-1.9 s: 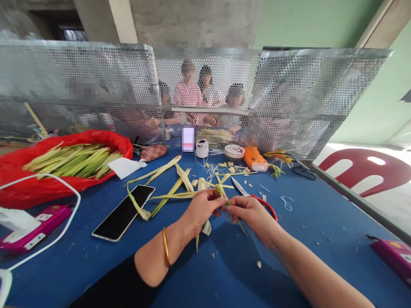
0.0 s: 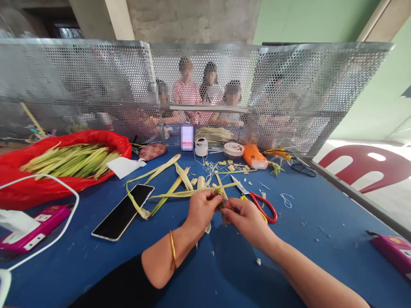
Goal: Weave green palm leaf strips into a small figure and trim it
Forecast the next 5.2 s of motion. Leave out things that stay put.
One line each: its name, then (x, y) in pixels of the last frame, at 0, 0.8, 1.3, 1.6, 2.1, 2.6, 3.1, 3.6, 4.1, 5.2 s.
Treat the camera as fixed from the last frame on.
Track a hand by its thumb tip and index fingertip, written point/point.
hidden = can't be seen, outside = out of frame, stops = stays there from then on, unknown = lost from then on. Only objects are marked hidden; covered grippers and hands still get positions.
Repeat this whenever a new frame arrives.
woven palm leaf figure: (221, 198) (226, 194) (227, 191) (225, 191) (226, 192) (227, 194) (228, 193) (230, 198) (228, 197) (209, 182)
left hand: (228, 194)/(221, 205) (232, 195)/(233, 204) (233, 195)/(233, 189) (227, 194)/(231, 190) (234, 199)/(232, 194) (229, 194)/(229, 198) (231, 192)/(233, 194) (232, 199)/(233, 194) (228, 196)/(231, 195) (211, 174)/(215, 181)
right hand: (222, 210)/(229, 220) (229, 196)/(227, 193) (234, 199)/(231, 197) (236, 203)/(230, 207) (235, 201)/(232, 205) (233, 205)/(229, 212) (238, 187)/(236, 194) (237, 191)/(240, 200) (239, 187)/(243, 199) (239, 184)/(236, 186)

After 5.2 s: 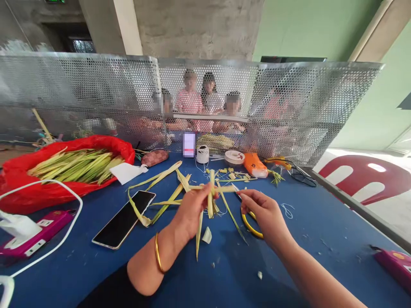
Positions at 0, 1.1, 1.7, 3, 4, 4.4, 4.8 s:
woven palm leaf figure: (211, 190) (236, 237) (231, 235) (241, 225) (224, 227) stops
wide pale palm leaf strip: (199, 229) (199, 229) (199, 229) (204, 191) (223, 207) (229, 194) (221, 193)
long yellow-green palm leaf: (171, 203) (171, 203) (185, 200) (168, 185) stops
left hand: (214, 182)/(217, 190) (238, 232)/(239, 227) (187, 204)/(187, 204) (200, 192)/(199, 202) (221, 204)/(219, 211) (210, 192)/(207, 201) (202, 177)/(195, 189)
right hand: (241, 193)/(238, 195) (236, 203)/(234, 206) (225, 224)/(222, 207) (235, 202)/(233, 200) (234, 202)/(232, 206) (252, 191)/(252, 195) (245, 200)/(243, 202)

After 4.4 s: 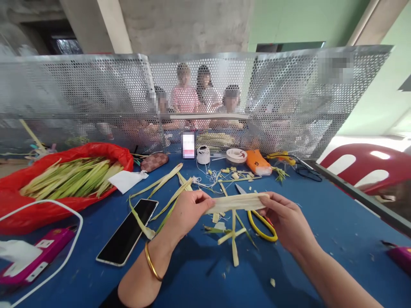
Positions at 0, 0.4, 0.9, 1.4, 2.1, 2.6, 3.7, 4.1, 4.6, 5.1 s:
wide pale palm leaf strip: (236, 203) (227, 202) (230, 192) (214, 195) (221, 176) (232, 187) (225, 197) (231, 224) (218, 216) (241, 216)
red and yellow scissors: (255, 214) (255, 214) (255, 214) (256, 211) (263, 205) (258, 209) (259, 204) (288, 225) stops
left hand: (215, 199)/(212, 208) (206, 185)/(200, 197) (220, 196)/(211, 209) (208, 197)/(208, 206) (220, 181)/(218, 185) (231, 192)/(228, 194) (233, 182)/(227, 182) (229, 184)/(223, 187) (219, 189)/(222, 197) (239, 207)/(230, 213)
right hand: (260, 197)/(260, 199) (252, 205)/(250, 206) (254, 201)/(254, 209) (265, 218)/(259, 207) (253, 214)/(248, 196) (247, 213)/(243, 200) (254, 198)/(254, 196) (227, 181)/(232, 188) (221, 198)/(219, 200) (239, 188)/(240, 191)

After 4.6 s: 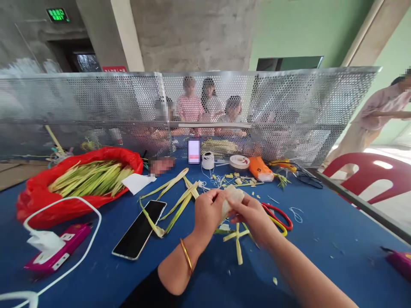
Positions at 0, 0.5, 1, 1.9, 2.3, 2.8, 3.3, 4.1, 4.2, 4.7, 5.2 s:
wide pale palm leaf strip: (229, 204) (238, 200) (227, 221) (214, 240) (210, 222) (200, 212) (231, 224) (241, 210) (243, 207) (231, 187) (224, 188)
thin palm leaf sliver: hidden hidden hidden hidden (243, 282) (341, 239) hidden hidden hidden hidden hidden
left hand: (225, 191)/(227, 198) (243, 206)/(235, 213) (242, 206)/(236, 195) (230, 194)/(227, 204) (215, 183)/(212, 192) (197, 178)/(194, 185) (218, 186)/(212, 191) (240, 215)/(232, 219) (237, 214)/(228, 218) (233, 198)/(230, 200) (236, 198)/(232, 202)
right hand: (227, 198)/(225, 201) (243, 189)/(244, 192) (232, 205)/(234, 203) (230, 205)/(232, 211) outside/(288, 307) (284, 180)/(282, 184) (243, 191)/(243, 192) (250, 203)/(255, 209) (257, 197)/(263, 205) (232, 211)/(226, 208) (240, 214)/(234, 213)

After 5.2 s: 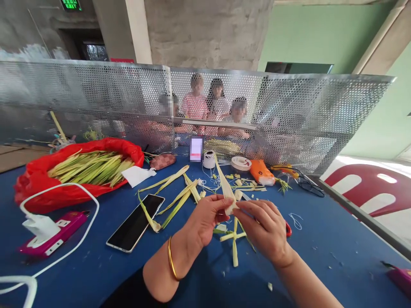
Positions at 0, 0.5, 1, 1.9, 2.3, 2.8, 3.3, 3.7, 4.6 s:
wide pale palm leaf strip: (225, 187) (232, 184) (223, 186) (209, 182) (212, 172) (225, 178) (222, 178) (214, 187) (223, 197)
red and yellow scissors: (285, 227) (285, 227) (285, 227) (263, 206) (263, 205) (258, 201) (257, 204) (256, 207) (260, 213)
left hand: (237, 198)/(232, 202) (235, 198)/(234, 198) (234, 196)/(229, 200) (214, 180)/(211, 183) (219, 169)/(219, 173) (233, 175)/(230, 177) (233, 176)/(233, 178) (228, 200)/(225, 194) (230, 211)/(225, 216)
right hand: (240, 214)/(234, 213) (242, 213)/(234, 213) (234, 217)/(227, 217) (267, 210)/(259, 197) (247, 203)/(246, 194) (242, 195)/(243, 197) unknown

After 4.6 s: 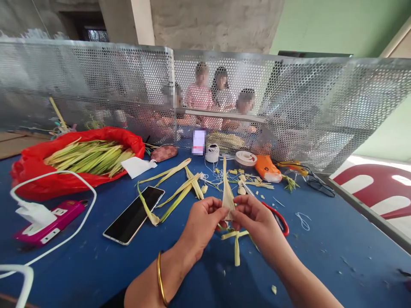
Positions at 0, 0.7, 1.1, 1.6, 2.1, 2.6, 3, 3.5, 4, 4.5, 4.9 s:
right hand: (230, 208)/(235, 202) (228, 215)/(228, 211) (231, 213)/(231, 210) (234, 215)/(224, 212) (233, 211)/(231, 215) (234, 209)/(236, 213) (236, 210)/(240, 212) (237, 208)/(236, 212) (236, 210)/(231, 215) (235, 209)/(233, 213) (237, 210)/(234, 216)

